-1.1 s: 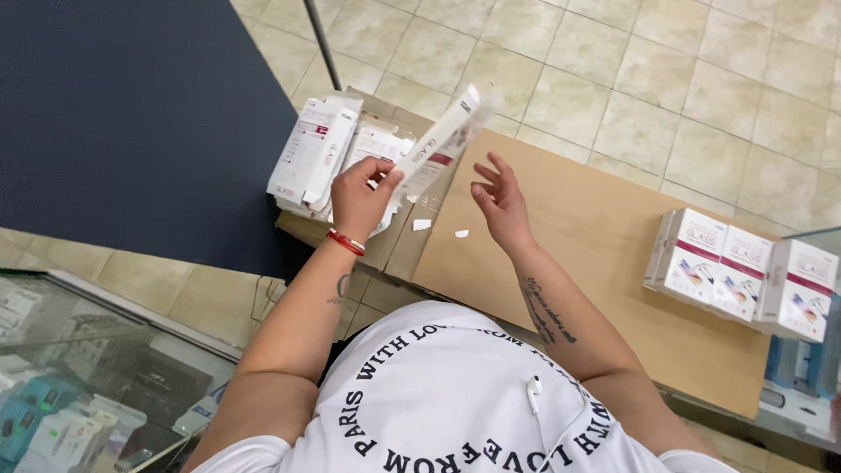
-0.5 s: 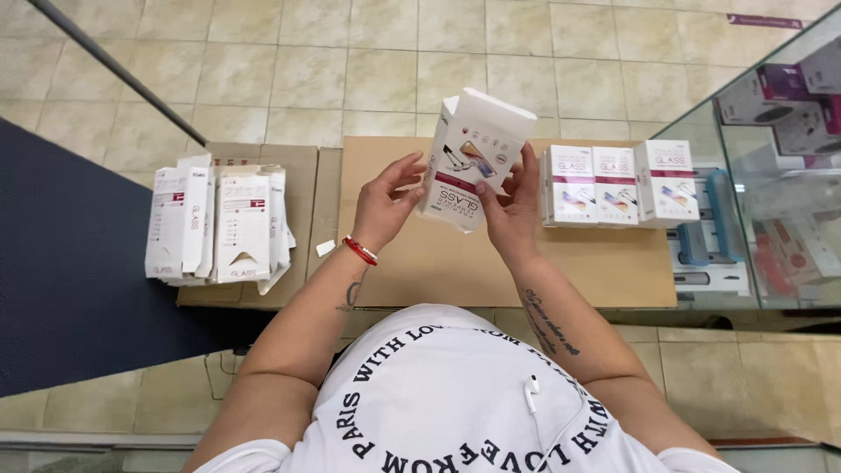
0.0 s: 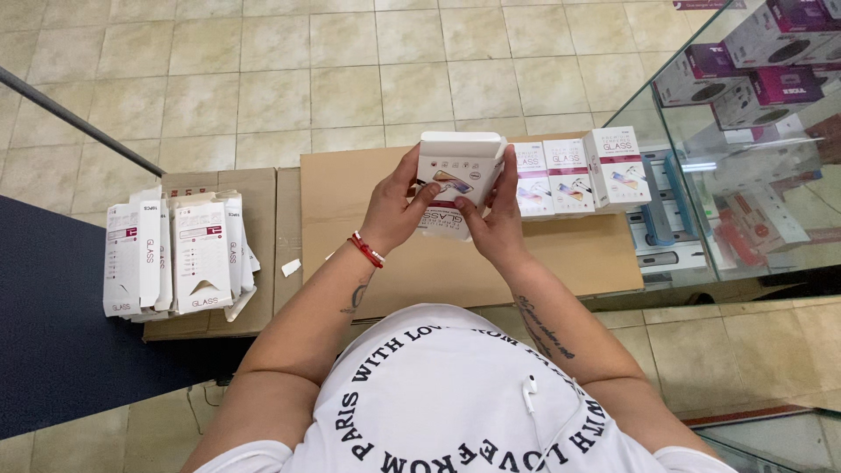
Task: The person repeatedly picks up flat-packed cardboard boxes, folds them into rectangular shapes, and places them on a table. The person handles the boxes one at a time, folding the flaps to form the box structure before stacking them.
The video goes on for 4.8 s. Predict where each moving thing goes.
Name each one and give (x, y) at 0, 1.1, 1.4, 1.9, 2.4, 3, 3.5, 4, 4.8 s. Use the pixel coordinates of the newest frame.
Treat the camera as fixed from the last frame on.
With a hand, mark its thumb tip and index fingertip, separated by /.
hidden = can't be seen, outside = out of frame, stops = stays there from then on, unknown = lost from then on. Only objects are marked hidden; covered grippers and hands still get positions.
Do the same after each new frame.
white tempered glass packaging box: (459, 181) (453, 198) (453, 202) (460, 196) (456, 189) (454, 196) (468, 136) (452, 166) (447, 188)
left hand: (435, 186)/(423, 139) (430, 175)/(425, 177) (435, 184)/(430, 182) (438, 174)/(429, 146) (448, 177)/(446, 151) (447, 179)/(445, 159) (418, 177)/(413, 154) (413, 177)/(406, 139) (427, 155)/(432, 133)
right hand: (457, 201)/(514, 148) (454, 224)/(453, 170) (441, 254)/(451, 160) (439, 234)/(452, 157) (437, 221)/(458, 150) (440, 228)/(447, 162) (455, 207)/(494, 131) (466, 188)/(492, 160) (469, 204)/(487, 154)

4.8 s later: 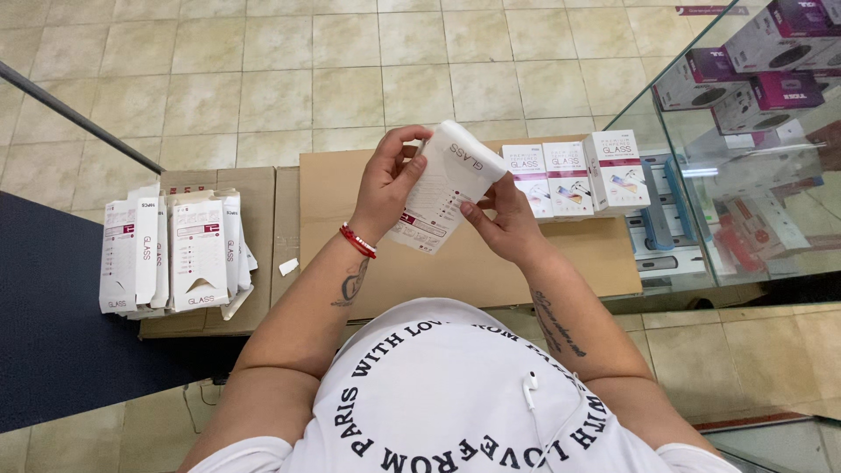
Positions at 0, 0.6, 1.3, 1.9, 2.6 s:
white tempered glass packaging box: (444, 188) (439, 179) (438, 181) (464, 181) (455, 193)
left hand: (424, 154)/(429, 133) (426, 156)/(428, 149) (431, 169)/(410, 147) (434, 182)/(431, 148) (439, 187)/(444, 155)
right hand: (467, 205)/(485, 155) (453, 208)/(465, 190) (441, 216)/(451, 214) (436, 219)/(438, 218) (432, 224)/(448, 182)

